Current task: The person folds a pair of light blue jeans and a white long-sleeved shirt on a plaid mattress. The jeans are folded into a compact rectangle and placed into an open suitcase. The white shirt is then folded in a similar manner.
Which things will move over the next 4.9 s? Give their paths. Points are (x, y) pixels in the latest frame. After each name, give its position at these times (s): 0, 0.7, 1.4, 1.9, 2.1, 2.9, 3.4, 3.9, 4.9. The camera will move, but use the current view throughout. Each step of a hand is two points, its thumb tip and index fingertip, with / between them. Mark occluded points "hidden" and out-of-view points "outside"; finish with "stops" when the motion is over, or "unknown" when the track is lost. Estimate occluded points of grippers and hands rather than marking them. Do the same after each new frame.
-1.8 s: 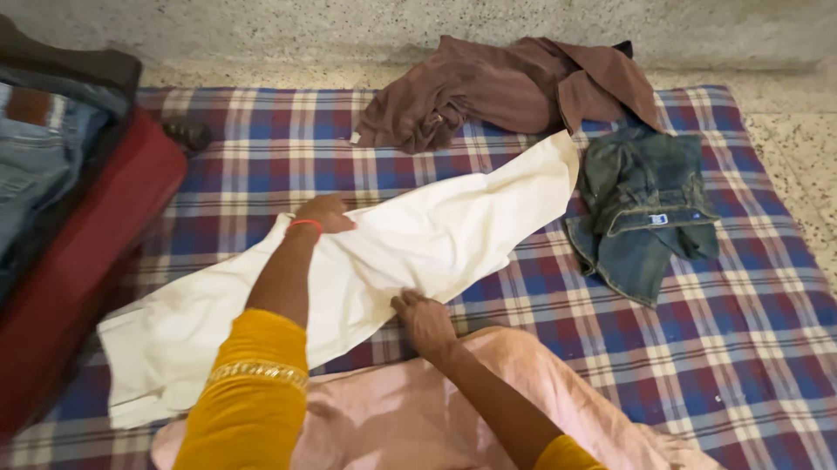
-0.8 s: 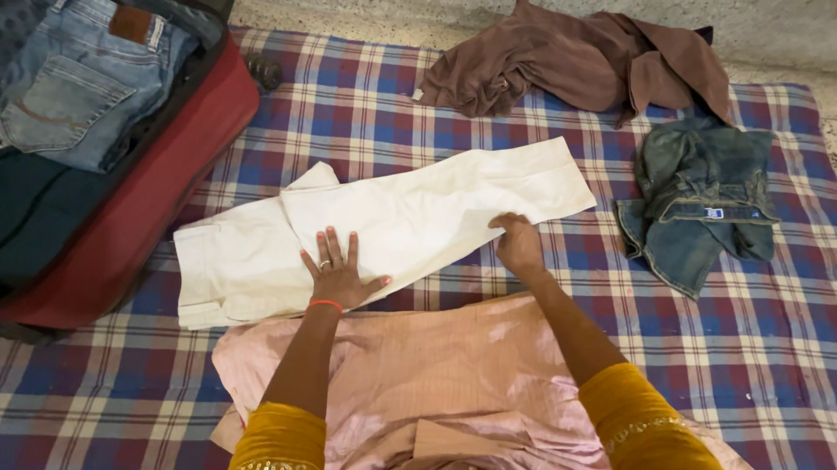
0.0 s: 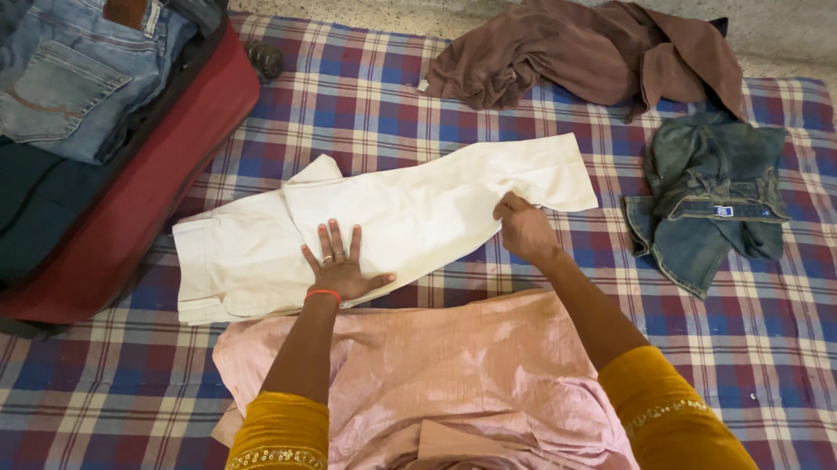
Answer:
left hand: (395, 280)/(354, 226) (396, 279)/(354, 224) (398, 281)/(349, 209) (397, 288)/(342, 205) (397, 286)/(340, 206) (396, 286)/(342, 208) (397, 285)/(342, 206) (398, 285)/(341, 204) (394, 280)/(337, 198)
right hand: (509, 220)/(498, 215) (496, 237)/(488, 231) (502, 228)/(496, 227) (449, 190)/(445, 164) (460, 205)/(452, 191) (478, 185)/(482, 169) (501, 167)/(502, 157) (450, 179)/(444, 166) (407, 204)/(413, 169)

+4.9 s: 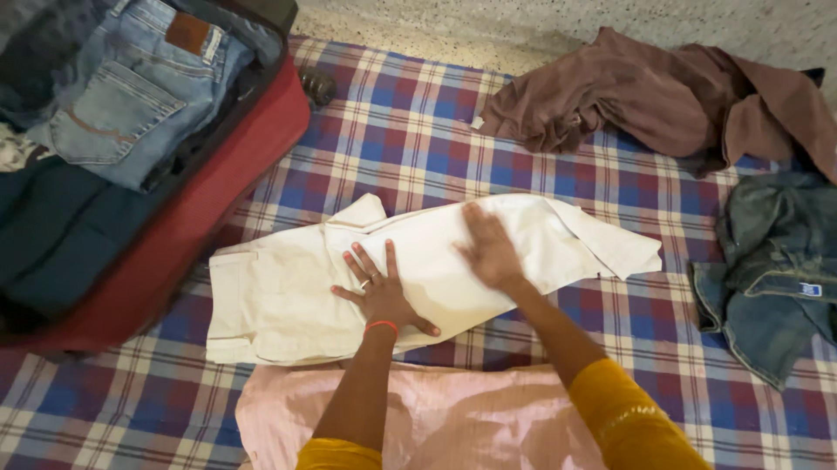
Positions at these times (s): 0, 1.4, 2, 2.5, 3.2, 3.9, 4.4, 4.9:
white trousers: (412, 274) (418, 278) (403, 273) (389, 287) (432, 264) (391, 297) (374, 290) (366, 293)
left hand: (436, 331)/(383, 238) (438, 308)/(395, 261) (440, 248)/(427, 224) (463, 216)/(449, 200) (615, 115)/(610, 107) (363, 249)/(371, 241) (421, 314)/(405, 277) (405, 319)/(384, 276)
right hand: (456, 248)/(465, 211) (474, 254)/(498, 224) (499, 315)/(493, 287) (496, 319)/(487, 305) (690, 285)/(688, 259) (397, 397)/(378, 384) (519, 308)/(539, 270) (457, 312)/(472, 291)

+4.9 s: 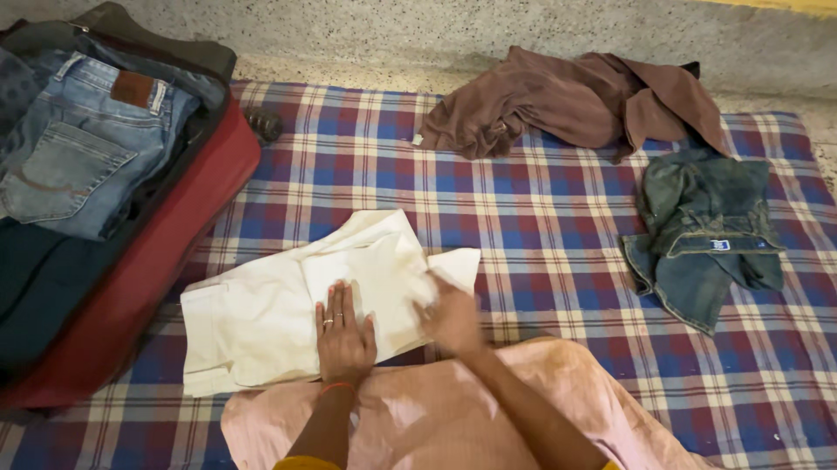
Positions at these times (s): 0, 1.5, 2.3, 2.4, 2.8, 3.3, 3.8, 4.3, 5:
right hand: (418, 308)/(429, 286) (493, 239)/(493, 225) (490, 244)/(510, 225) (443, 265)/(450, 245) (379, 315)/(379, 296) (502, 243)/(512, 237) (508, 228)/(512, 230) (503, 232)/(504, 226) (382, 301)/(383, 259)

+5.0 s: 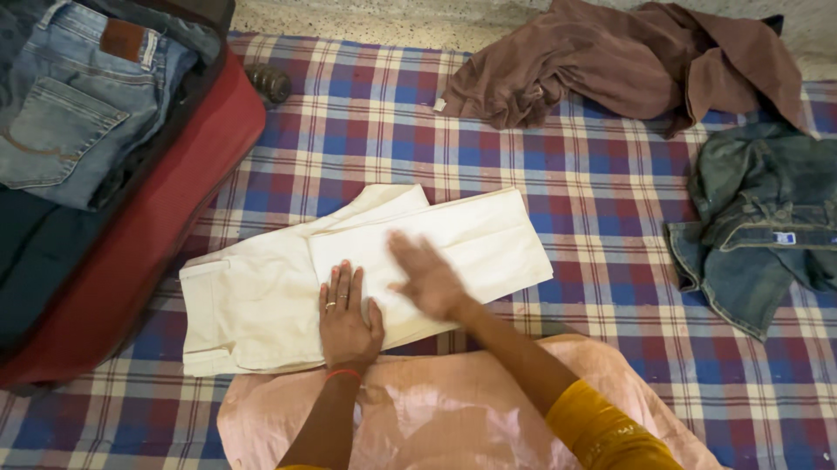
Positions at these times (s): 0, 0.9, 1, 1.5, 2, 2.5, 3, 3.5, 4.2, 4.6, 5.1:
white trousers: (353, 278) (355, 277) (356, 276) (356, 277) (359, 272) (370, 268) (376, 272) (349, 282) (349, 285) (355, 275) (417, 267)
left hand: (371, 301)/(359, 267) (380, 264)/(354, 232) (375, 264)/(350, 232) (369, 264)/(351, 232) (371, 262)/(351, 230) (415, 283)/(402, 251) (422, 274)/(412, 252) (378, 250)/(370, 241) (392, 289)/(383, 262) (415, 274)/(399, 256) (488, 304)/(486, 287)
right hand: (395, 285)/(397, 240) (471, 228)/(486, 195) (464, 225)/(483, 193) (437, 258)/(450, 218) (498, 227)/(531, 221) (544, 214)/(554, 207) (588, 194)/(599, 190) (440, 246)/(440, 240) (459, 254)/(475, 227) (506, 223)/(519, 208) (646, 202)/(665, 195)

